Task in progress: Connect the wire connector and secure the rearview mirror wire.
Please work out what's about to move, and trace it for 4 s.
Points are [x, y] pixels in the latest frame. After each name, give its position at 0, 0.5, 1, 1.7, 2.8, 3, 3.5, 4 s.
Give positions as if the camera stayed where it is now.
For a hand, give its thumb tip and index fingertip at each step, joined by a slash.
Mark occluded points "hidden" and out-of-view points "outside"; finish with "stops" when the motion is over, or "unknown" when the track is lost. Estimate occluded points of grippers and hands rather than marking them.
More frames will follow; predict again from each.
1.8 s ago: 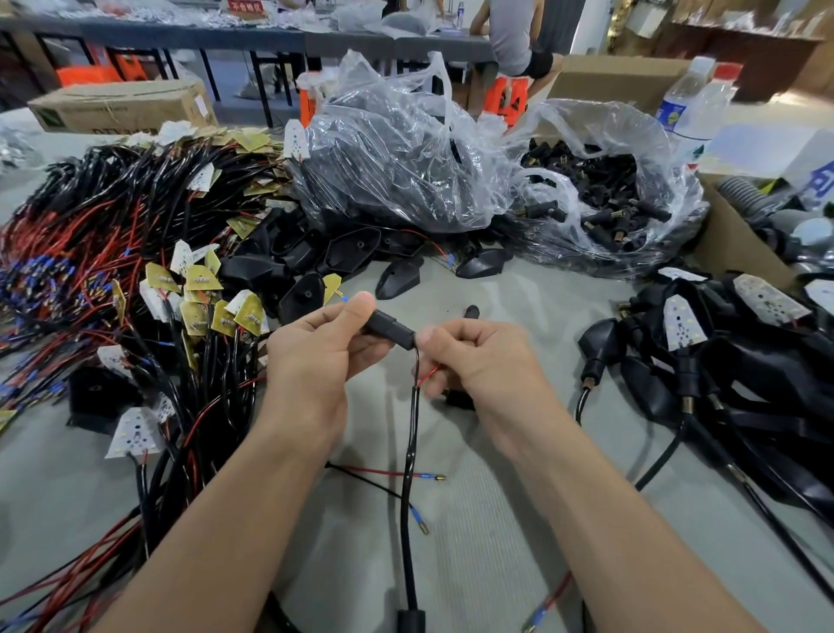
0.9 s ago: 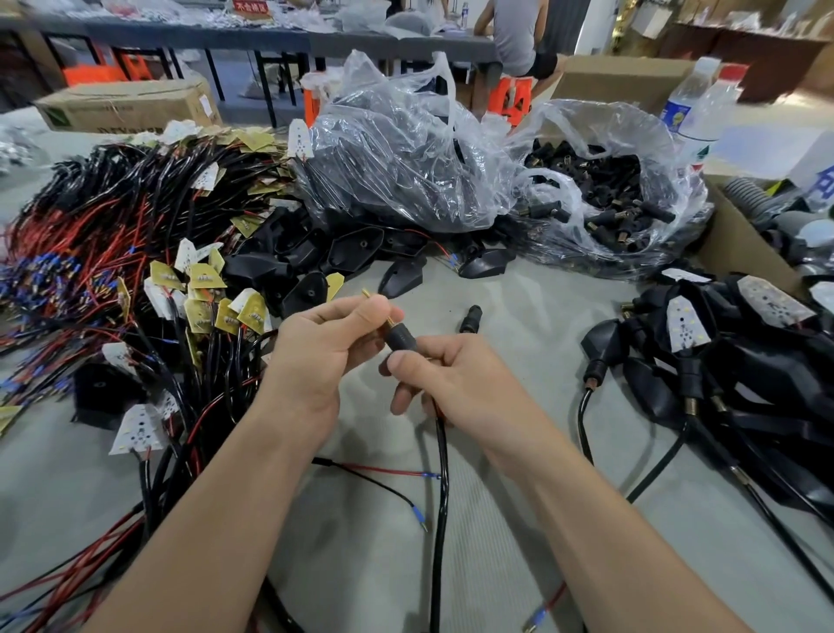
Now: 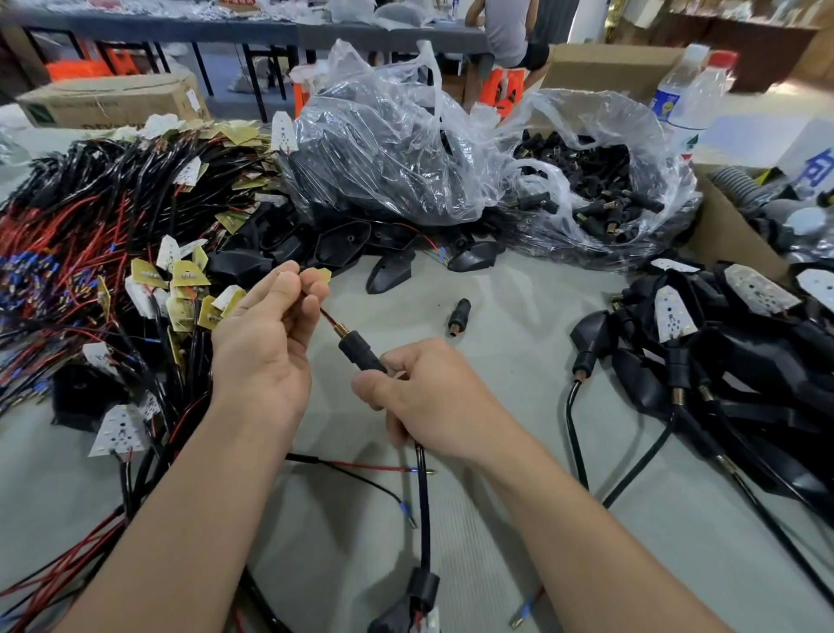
black stem connector with brass thread: [361, 354] [355, 314] [353, 323] [364, 327] [385, 315] [395, 321] [408, 353] [375, 366]
black mirror housing with wired LED board: [407, 611] [482, 556] [487, 559] [489, 548] [476, 531] [477, 531] [480, 557] [432, 545]
left hand: [293, 274]/[298, 268] [337, 286]/[353, 284] [355, 284]/[345, 298] [363, 293]/[356, 304] [382, 326]/[370, 295] [387, 322]/[382, 302] [400, 344]/[430, 336] [323, 287]/[355, 295]
right hand: [359, 382]/[391, 411] [388, 362]/[378, 384] [392, 360]/[393, 390] [405, 337]/[400, 351] [434, 323]/[427, 338] [426, 323]/[421, 342] [405, 316]/[375, 372] [366, 378]/[374, 425]

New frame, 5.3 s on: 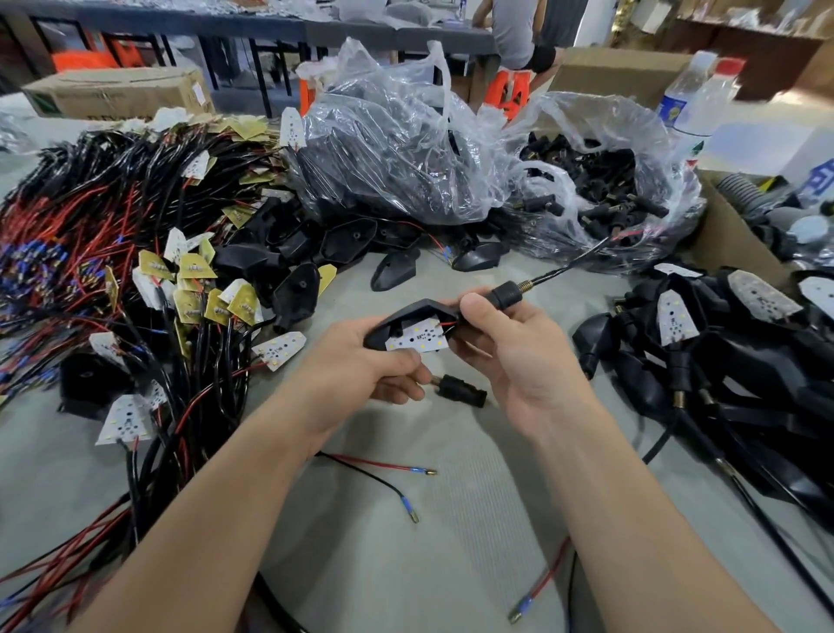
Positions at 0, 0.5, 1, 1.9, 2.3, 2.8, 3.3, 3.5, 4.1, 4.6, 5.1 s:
black stem connector with brass thread: [502, 296] [506, 302] [511, 307] [475, 306] [466, 302] [477, 305] [482, 315] [482, 317] [469, 310] [470, 300] [460, 274]
black mirror housing with wired LED board: [414, 324] [414, 310] [421, 299] [380, 297] [386, 300] [389, 320] [391, 326] [390, 325] [386, 322] [402, 312] [390, 289]
left hand: [413, 357]/[423, 346] [400, 315]/[388, 321] [402, 328]/[400, 327] [355, 302]/[373, 292] [361, 308]/[378, 298] [406, 342]/[408, 312] [399, 316]/[413, 320] [393, 316]/[406, 322] [387, 313]/[399, 318] [385, 304]/[414, 313] [370, 290]/[399, 296]
right hand: [459, 302]/[462, 300] [458, 302]/[467, 304] [464, 301]/[469, 307] [484, 289]/[450, 300] [469, 309]/[468, 290] [467, 327]/[470, 288] [472, 346]/[484, 308] [470, 343]/[482, 310] [464, 318]/[464, 298] [456, 314]/[465, 291] [479, 297]/[476, 311]

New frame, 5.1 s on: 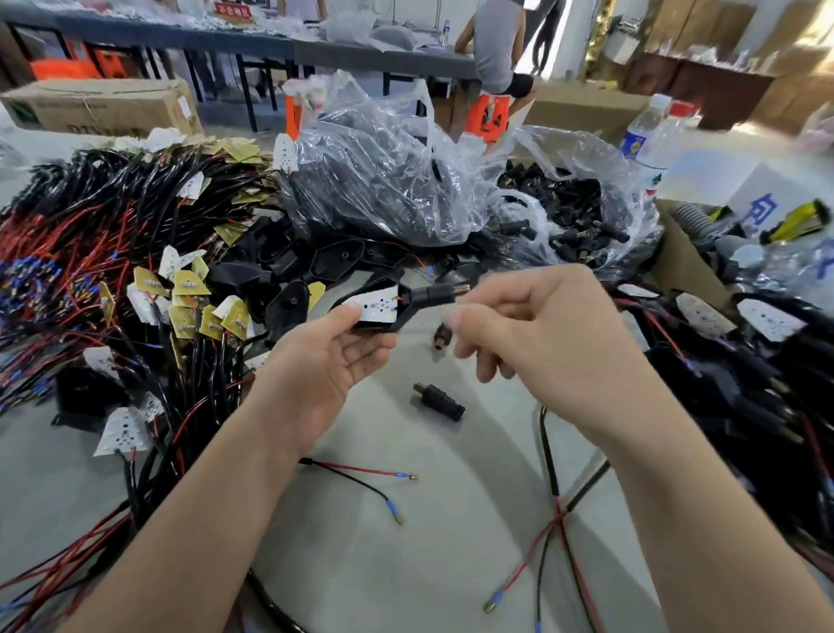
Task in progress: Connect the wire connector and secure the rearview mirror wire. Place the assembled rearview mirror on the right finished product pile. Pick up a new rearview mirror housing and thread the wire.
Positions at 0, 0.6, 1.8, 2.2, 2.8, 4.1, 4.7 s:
black stem connector with brass thread: [440, 294] [697, 288] hidden hidden hidden hidden hidden
black mirror housing with wired LED board: [375, 305] [598, 254] [762, 321] [762, 321] hidden hidden hidden
black stem connector with brass thread: [440, 402] [440, 402] [414, 376] [406, 345] [427, 285] stops
black cable with LED board: hidden [280, 466] [280, 466] [280, 466] [281, 456] [440, 330] [460, 295]
left hand: [358, 308]/[385, 314] [615, 258]/[610, 275] [342, 358]/[361, 360] [266, 354]/[262, 343] [282, 380]/[310, 346] [369, 391]/[382, 383] [304, 326]/[292, 287]
right hand: [457, 317]/[454, 329] [787, 345]/[775, 368] [427, 392]/[406, 380] [422, 367]/[412, 317] [421, 365]/[396, 358] [405, 331]/[390, 340] [431, 335]/[430, 320]

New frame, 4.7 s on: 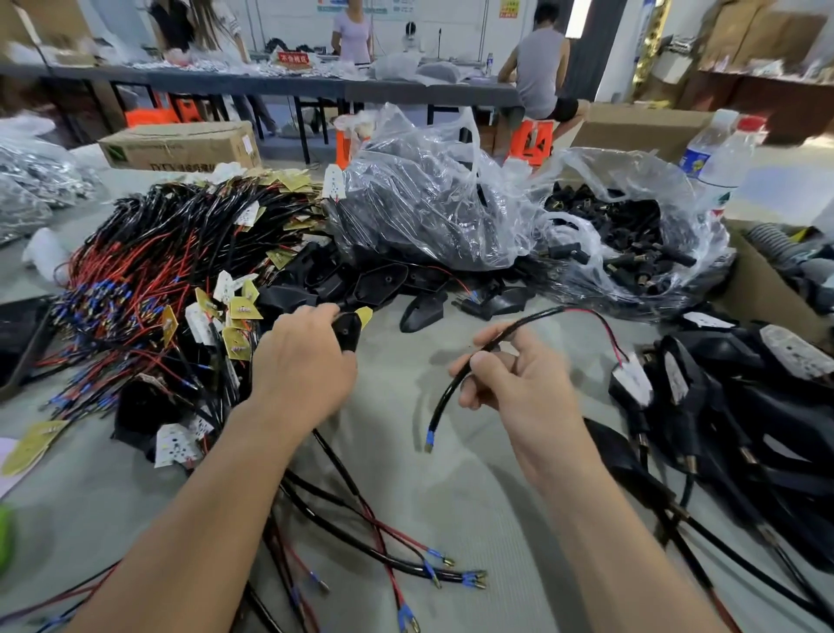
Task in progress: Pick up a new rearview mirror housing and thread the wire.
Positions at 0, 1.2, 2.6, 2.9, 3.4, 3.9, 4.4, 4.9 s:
black cable with LED board: [515, 326] [562, 305] [531, 349] [530, 346] [458, 337] [386, 299] [390, 348] [423, 374]
black mirror housing: [345, 330] [434, 376] [449, 382] [474, 382] [540, 350] [523, 349] [526, 356] [503, 368]
left hand: [346, 350]/[336, 310] [449, 418]/[441, 329] [443, 414]/[458, 342] [415, 430]/[459, 332] [379, 345]/[399, 347] [312, 334]/[342, 342] [343, 356]/[311, 303] [440, 372]/[449, 354]
right hand: [476, 364]/[475, 348] [520, 331]/[515, 317] [454, 374]/[466, 393] [455, 379]/[475, 332] [565, 352]/[565, 343] [519, 359]/[501, 355] [555, 353]/[554, 338] [536, 360]/[529, 323]

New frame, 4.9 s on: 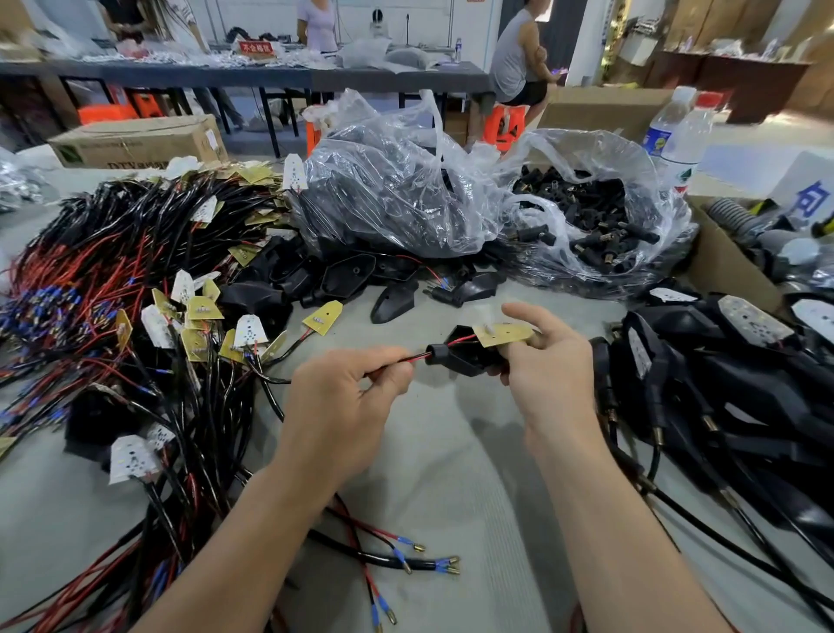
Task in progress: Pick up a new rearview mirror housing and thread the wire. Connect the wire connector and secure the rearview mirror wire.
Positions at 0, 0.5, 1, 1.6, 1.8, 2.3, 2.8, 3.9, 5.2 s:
black cable with LED board: [391, 364] [402, 362] [386, 337] [352, 359] [355, 362] [392, 365] [399, 384] [416, 362] [372, 399]
black mirror housing: [469, 352] [448, 371] [434, 381] [446, 361] [443, 372] [457, 427] [462, 421] [464, 387] [465, 491]
left hand: [407, 361]/[415, 342] [385, 359]/[370, 397] [368, 352]/[373, 375] [370, 349]/[352, 383] [372, 359]/[340, 389] [437, 426]/[427, 346] [455, 445]/[452, 390] [393, 345]/[377, 321] [382, 370]/[343, 320]
right hand: [505, 344]/[496, 306] [482, 331]/[473, 348] [434, 386]/[421, 383] [475, 350]/[475, 333] [483, 353]/[477, 341] [458, 384]/[449, 397] [448, 385]/[441, 389] [472, 375]/[461, 383] [417, 367]/[405, 381]

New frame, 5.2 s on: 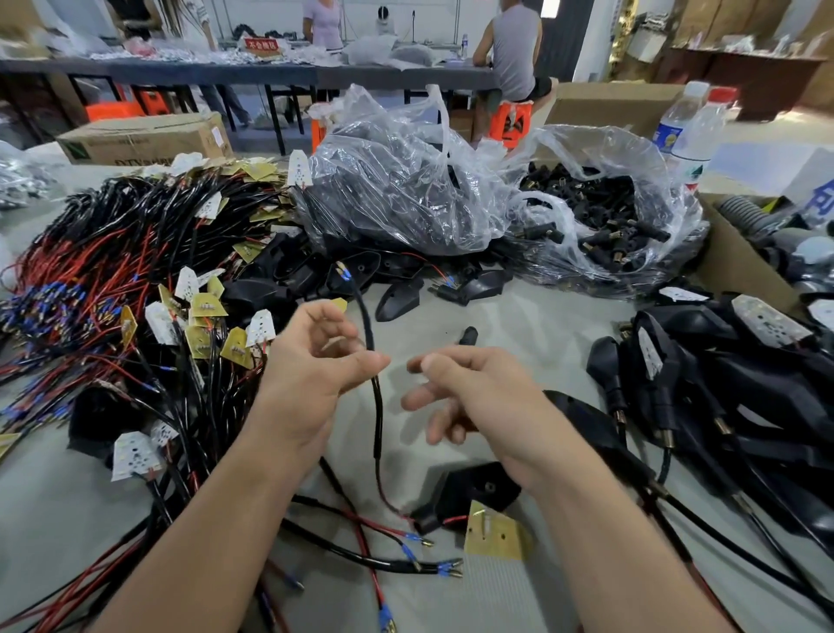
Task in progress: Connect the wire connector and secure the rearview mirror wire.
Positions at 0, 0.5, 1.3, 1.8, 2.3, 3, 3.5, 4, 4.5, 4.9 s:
black stem connector with brass thread: [468, 338] [468, 338] [468, 338] [468, 338] [468, 338] [468, 338] [468, 338] [468, 338] [468, 338] [458, 354]
black cable with LED board: [377, 398] [381, 397] [497, 364] [497, 343] [498, 353] [495, 358] [497, 363] [529, 437] [453, 481] [428, 482]
black mirror housing: [472, 493] [452, 531] [482, 542] [409, 539] [410, 521] [428, 507] [431, 499] [535, 604] outside outside
left hand: [387, 368]/[348, 318] [388, 354]/[397, 336] [461, 431]/[472, 432] [437, 400]/[467, 409] [437, 409]/[456, 423] [445, 420]/[468, 427] [439, 471]/[467, 401] [467, 408]/[477, 383] [395, 352]/[408, 352] [395, 365]/[393, 360]
right hand: [423, 366]/[410, 380] [379, 405]/[383, 437] [577, 309]/[562, 322] [596, 300]/[582, 310] [576, 297]/[561, 304] [548, 305]/[533, 301] [549, 305]/[538, 301] [506, 309]/[490, 330] [399, 388]/[391, 423] [465, 387]/[437, 364]

